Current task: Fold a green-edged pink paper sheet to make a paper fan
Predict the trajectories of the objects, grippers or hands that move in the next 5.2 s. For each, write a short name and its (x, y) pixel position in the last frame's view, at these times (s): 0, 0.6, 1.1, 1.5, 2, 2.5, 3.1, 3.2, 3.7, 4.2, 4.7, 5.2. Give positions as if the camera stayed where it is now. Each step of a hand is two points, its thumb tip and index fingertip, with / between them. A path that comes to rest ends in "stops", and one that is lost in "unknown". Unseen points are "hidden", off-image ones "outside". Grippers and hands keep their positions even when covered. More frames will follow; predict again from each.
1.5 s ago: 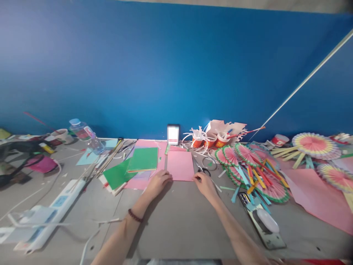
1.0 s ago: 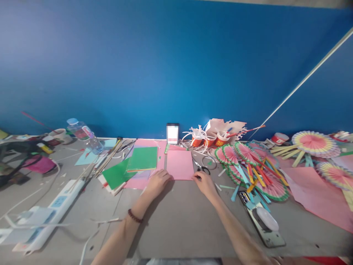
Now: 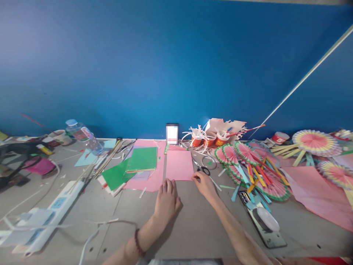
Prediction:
green-edged pink paper sheet: (179, 165) (179, 165) (179, 165) (180, 165) (179, 165) (180, 165) (180, 165) (179, 165) (180, 165) (179, 167) (185, 201) (184, 203)
left hand: (174, 197)/(174, 181) (176, 196)/(177, 181) (183, 197)/(182, 180) (184, 198)/(184, 181) (185, 198)/(184, 180) (183, 197)/(184, 181) (181, 196)/(184, 181) (178, 193)/(182, 182) (169, 180)/(172, 180) (166, 172)/(167, 170) (170, 168)/(170, 166) (167, 180)/(171, 181)
right hand: (194, 178)/(192, 179) (194, 178)/(192, 179) (194, 178)/(192, 179) (194, 178)/(192, 179) (192, 184)/(185, 180) (191, 192)/(184, 183) (194, 191)/(188, 182) (194, 191)/(188, 182) (196, 184)/(189, 181) (196, 177)/(194, 179) (199, 170)/(198, 172) (195, 178)/(192, 180)

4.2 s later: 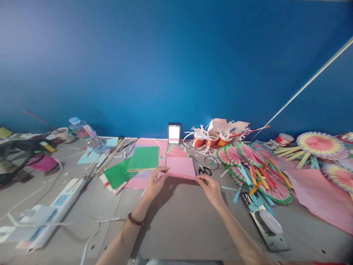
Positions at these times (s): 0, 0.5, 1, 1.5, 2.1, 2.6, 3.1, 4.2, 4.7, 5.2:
green-edged pink paper sheet: (181, 167) (187, 202) (186, 203) (186, 203) (187, 207) (187, 209) (185, 207) stops
left hand: (168, 172)/(169, 170) (172, 168)/(172, 166) (169, 179)/(172, 181) (168, 185)/(172, 186) (171, 186)/(173, 187) (171, 187)/(173, 188) (169, 187)/(173, 187) (169, 186)/(172, 188) (167, 188)/(167, 188) (167, 189)/(168, 191)
right hand: (198, 177)/(196, 179) (201, 170)/(200, 172) (197, 178)/(194, 180) unknown

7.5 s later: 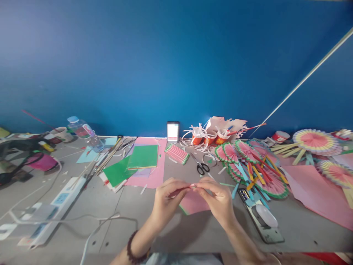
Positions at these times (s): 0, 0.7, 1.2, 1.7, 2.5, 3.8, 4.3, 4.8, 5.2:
green-edged pink paper sheet: (193, 201) (193, 199) (192, 199) (191, 199) (194, 197) (193, 192) (189, 198) (190, 202) (188, 205)
left hand: (188, 189)/(190, 188) (188, 188)/(191, 190) (188, 189)/(191, 193) (189, 188)/(191, 192) (190, 186)/(191, 188) (185, 184)/(188, 188) (182, 182)/(182, 189) (179, 182)/(182, 186) (178, 182)/(181, 186)
right hand: (195, 187)/(193, 187) (196, 188)/(194, 191) (193, 189)/(192, 191) (194, 187)/(191, 190) (196, 184)/(193, 185) (195, 185)/(192, 187) (198, 181)/(194, 183) stops

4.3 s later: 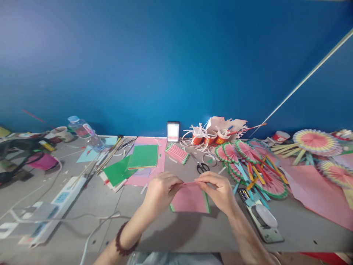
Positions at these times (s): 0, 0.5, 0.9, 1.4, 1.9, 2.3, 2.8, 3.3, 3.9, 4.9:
green-edged pink paper sheet: (189, 197) (190, 201) (188, 205) (189, 209) (187, 198) (183, 195) stops
left hand: (182, 182)/(182, 188) (179, 182)/(182, 186) (178, 182)/(181, 186) (177, 180)/(178, 184) (171, 177)/(175, 177) (169, 175)/(173, 176) (167, 174)/(173, 174) (171, 184)/(174, 175) (173, 187)/(175, 174) (174, 186)/(177, 173)
right hand: (198, 181)/(194, 182) (198, 180)/(197, 183) (198, 179)/(196, 181) (196, 178)/(195, 179) (193, 173)/(192, 174) (193, 172)/(191, 173) (194, 173)/(191, 173) (193, 180)/(188, 175) (194, 182)/(188, 176) (184, 185)/(183, 175)

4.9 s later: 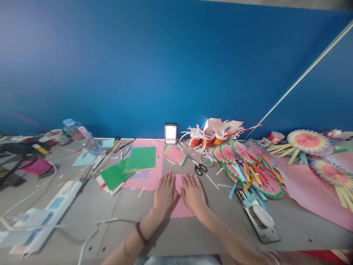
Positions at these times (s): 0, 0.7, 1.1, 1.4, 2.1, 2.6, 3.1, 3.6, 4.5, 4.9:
left hand: (173, 189)/(175, 176) (164, 176)/(169, 174) (165, 176)/(170, 178) (165, 178)/(169, 181) (168, 178)/(171, 179) (168, 179)/(169, 181) (164, 178)/(169, 179) (164, 178)/(169, 178) (174, 190)/(176, 178) (175, 190)/(175, 178)
right hand: (182, 187)/(181, 177) (196, 175)/(191, 169) (191, 175)/(188, 175) (191, 176)/(188, 177) (191, 176)/(189, 176) (191, 177)/(189, 178) (190, 177)/(189, 178) (191, 177)/(189, 176) (189, 189)/(182, 179) (185, 188)/(182, 178)

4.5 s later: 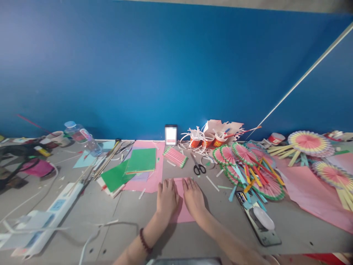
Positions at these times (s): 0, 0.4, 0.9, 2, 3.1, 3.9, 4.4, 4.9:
green-edged pink paper sheet: (181, 200) (181, 201) (181, 201) (181, 201) (182, 202) (179, 192) (178, 162) (178, 173)
left hand: (174, 192)/(176, 180) (175, 193)/(176, 180) (173, 193)/(175, 180) (173, 194)/(174, 181) (166, 179)/(169, 181) (163, 173)/(167, 176) (164, 179)/(168, 180) unknown
right hand: (189, 191)/(183, 181) (186, 190)/(183, 180) (187, 189)/(183, 180) (188, 190)/(183, 180) (191, 179)/(189, 180) (193, 171)/(190, 174) (195, 177)/(190, 178) (192, 185)/(189, 188)

